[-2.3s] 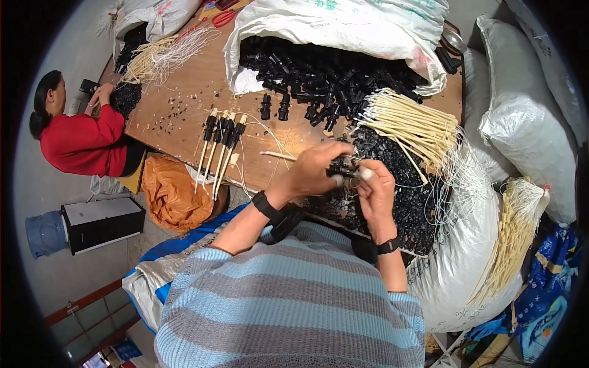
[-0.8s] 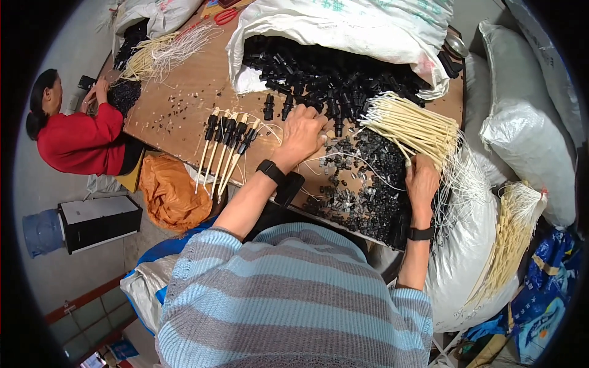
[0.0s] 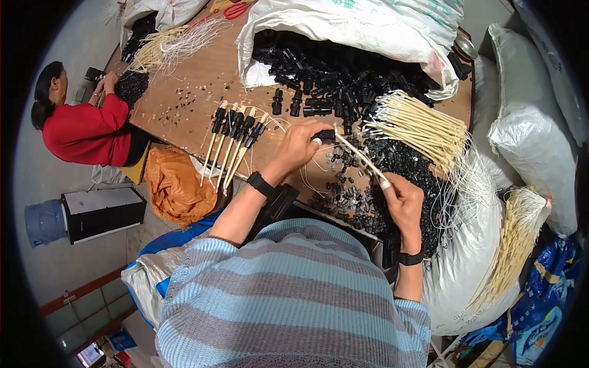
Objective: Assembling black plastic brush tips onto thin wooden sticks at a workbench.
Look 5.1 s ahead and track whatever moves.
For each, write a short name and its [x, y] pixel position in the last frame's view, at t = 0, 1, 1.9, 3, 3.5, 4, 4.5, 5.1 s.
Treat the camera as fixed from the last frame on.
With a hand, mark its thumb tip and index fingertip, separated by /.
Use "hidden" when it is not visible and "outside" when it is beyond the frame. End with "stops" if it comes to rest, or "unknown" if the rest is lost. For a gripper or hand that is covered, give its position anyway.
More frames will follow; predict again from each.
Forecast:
black plastic tip: [324, 136] [334, 149] [339, 174] hidden [352, 175] [351, 170] [336, 160] [344, 163]
thin cream stick with string: [361, 156] [349, 140] [322, 172] [318, 188] [335, 172] [330, 167] [323, 161] [298, 165]
left hand: [316, 140]/[327, 126] [339, 161]/[343, 155] [334, 177]/[348, 162] [332, 181]/[339, 181] [326, 141]/[339, 130] [345, 169]/[360, 161] [339, 158]/[347, 148] [333, 174]/[344, 166]
right hand: [385, 182]/[383, 175] [343, 178]/[349, 166] [350, 179]/[347, 171] [346, 185]/[343, 178] [364, 175]/[363, 171] [358, 171]/[356, 167] [358, 175]/[358, 168] [346, 176]/[353, 173]

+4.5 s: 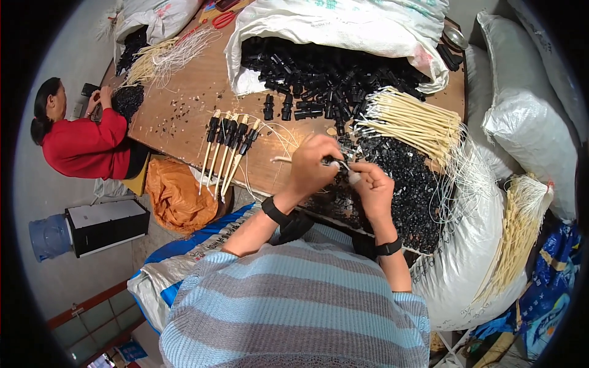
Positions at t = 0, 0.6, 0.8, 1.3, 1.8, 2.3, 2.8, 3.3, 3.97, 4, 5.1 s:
black plastic tip: [329, 161] [338, 164] [291, 144] hidden hidden hidden hidden hidden hidden hidden hidden
thin cream stick with string: [318, 163] [293, 168] [279, 152] hidden hidden hidden hidden hidden hidden hidden hidden
black plastic tip: [286, 108] [286, 108] [286, 108] [287, 104] [308, 130] [314, 148] [320, 154] [326, 159] [337, 162] [336, 161] [343, 180]
thin cream stick with string: hidden hidden hidden hidden [361, 143] [344, 165] [312, 160] [315, 163] [322, 166] [321, 166] [307, 171]
left hand: [333, 159]/[340, 149] [328, 175]/[338, 166] [292, 145]/[291, 139] [284, 118]/[295, 104] [307, 135]/[312, 123] [313, 151]/[323, 145] [333, 161]/[334, 154] [322, 166]/[331, 153] [329, 172]/[340, 154] [329, 172]/[340, 155] [333, 176]/[341, 171]
right hand: [352, 175]/[352, 168] [341, 176]/[349, 173] [346, 160]/[347, 150] [400, 151]/[402, 144] [381, 168]/[380, 158] [369, 186]/[363, 176] [382, 173]/[384, 171] [347, 178]/[347, 172] stops

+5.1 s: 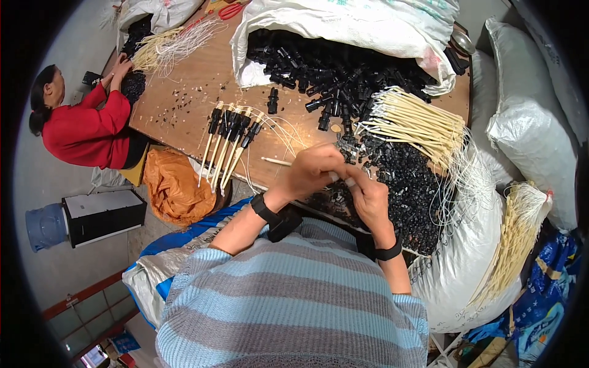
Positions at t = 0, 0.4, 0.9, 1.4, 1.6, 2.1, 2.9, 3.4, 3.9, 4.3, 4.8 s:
black plastic tip: [345, 177] [347, 184] [345, 175] [344, 166] [339, 164] [339, 164] hidden hidden hidden hidden hidden
thin cream stick with string: [308, 167] [322, 183] [327, 174] [321, 170] [319, 168] [311, 163] hidden hidden hidden hidden hidden
black plastic tip: hidden hidden hidden hidden hidden hidden hidden [321, 128] [316, 133] [323, 141] [331, 151]
thin cream stick with string: hidden hidden hidden hidden hidden hidden hidden [377, 145] [351, 151] [317, 165] [343, 145]
left hand: [335, 173]/[343, 168] [288, 148]/[294, 142] [333, 158]/[343, 149] [339, 165]/[349, 158] [336, 161]/[344, 155] [333, 169]/[347, 156] [277, 131]/[281, 112] [315, 130]/[325, 118] [314, 139]/[325, 128] [349, 177]/[356, 170] [334, 165]/[338, 155]
right hand: [347, 178]/[347, 168] [357, 181]/[356, 177] [356, 174]/[353, 170] [353, 168]/[354, 164] [349, 171]/[351, 164] [360, 178]/[354, 163] [369, 160]/[372, 150] [404, 155]/[403, 149] [378, 176]/[374, 163] [370, 170]/[373, 150] [344, 177]/[346, 168]

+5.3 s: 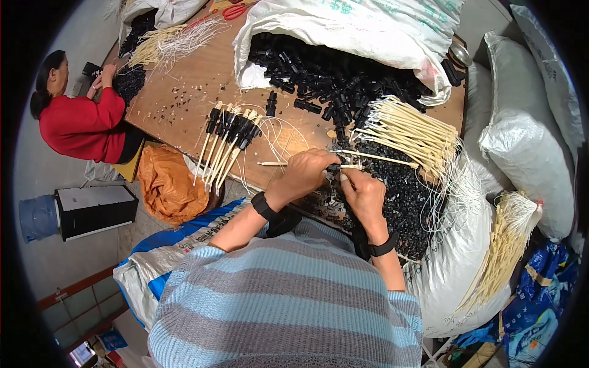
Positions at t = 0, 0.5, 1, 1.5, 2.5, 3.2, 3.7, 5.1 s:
black plastic tip: [332, 168] [333, 174] [338, 178] [343, 182] [349, 172] [311, 155] hidden hidden
thin cream stick with string: [311, 166] [314, 171] [307, 173] [325, 179] [328, 164] [294, 156] hidden hidden
black plastic tip: [307, 107] [307, 107] [307, 107] [307, 107] [307, 107] [307, 107] [307, 107] [322, 141]
thin cream stick with string: [382, 158] [382, 158] [382, 158] [382, 158] [382, 158] [382, 158] [366, 156] [347, 157]
left hand: [320, 169]/[336, 161] [328, 176]/[342, 162] [329, 175]/[334, 172] [318, 154]/[326, 145] [339, 172]/[348, 161] [306, 154]/[311, 146] [299, 120]/[305, 102] [308, 143]/[326, 127]
right hand: [346, 175]/[345, 171] [342, 179]/[342, 172] [341, 180]/[338, 173] [354, 181]/[352, 179] [362, 177]/[361, 171] [342, 167]/[346, 160] [384, 164]/[384, 158] [368, 177]/[366, 166]

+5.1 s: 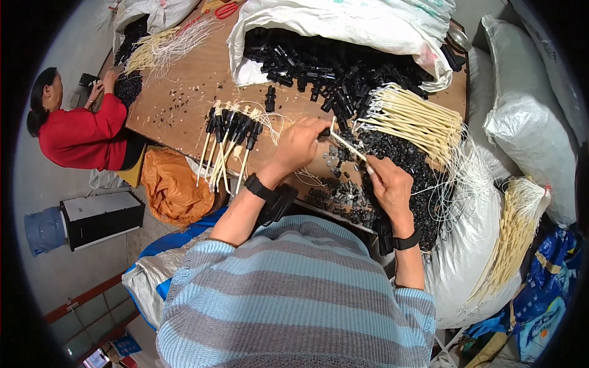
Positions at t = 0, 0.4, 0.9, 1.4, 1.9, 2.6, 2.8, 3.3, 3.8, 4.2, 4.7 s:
black plastic tip: [324, 133] [329, 137] [325, 138] [321, 140] [331, 155] [341, 163] [344, 165] [351, 171] [348, 171] [348, 167] [348, 162]
thin cream stick with string: [351, 149] [349, 151] [346, 135] [343, 119] [349, 152] [328, 167] [321, 172] [331, 169] [329, 167] [334, 164] [341, 158]
left hand: [310, 137]/[327, 120] [320, 142]/[331, 130] [348, 172]/[354, 162] [326, 146]/[327, 146] [317, 159]/[334, 148] [333, 161]/[341, 155] [331, 171]/[337, 166] [318, 131]/[324, 123] [329, 153]/[336, 146] [350, 175]/[359, 176] [341, 168]/[353, 155]
right hand: [373, 168]/[370, 157] [370, 173]/[367, 162] [371, 166]/[372, 156] [364, 170]/[363, 162] [353, 165]/[353, 162] [347, 172]/[347, 164] [344, 176]/[340, 167] [362, 171]/[361, 167] [360, 168]/[358, 167] [354, 171]/[352, 165] [355, 168]/[358, 163]

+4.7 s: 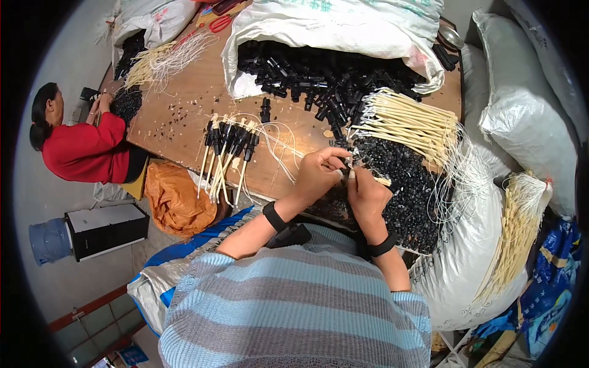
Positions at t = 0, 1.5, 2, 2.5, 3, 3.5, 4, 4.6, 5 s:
thin cream stick with string: [336, 166] [330, 167] [319, 170] [292, 170] hidden hidden hidden hidden hidden
black plastic tip: hidden hidden hidden hidden hidden hidden [325, 129] [336, 168] hidden
thin cream stick with string: hidden hidden hidden hidden hidden hidden [387, 142] [352, 181] [298, 156]
left hand: [337, 175]/[348, 161] [337, 181]/[356, 165] [329, 174]/[337, 162] [322, 173]/[333, 161] [218, 143]/[206, 125] [284, 140]/[293, 124] [318, 138]/[323, 126] [321, 158]/[336, 152] [325, 161]/[326, 154]
right hand: [351, 174]/[354, 169] [360, 175]/[356, 168] [357, 185]/[348, 169] [335, 175]/[338, 168] [304, 176]/[302, 161] [371, 158]/[374, 149] [405, 158]/[408, 156] [360, 191]/[365, 160] [399, 174]/[398, 173]

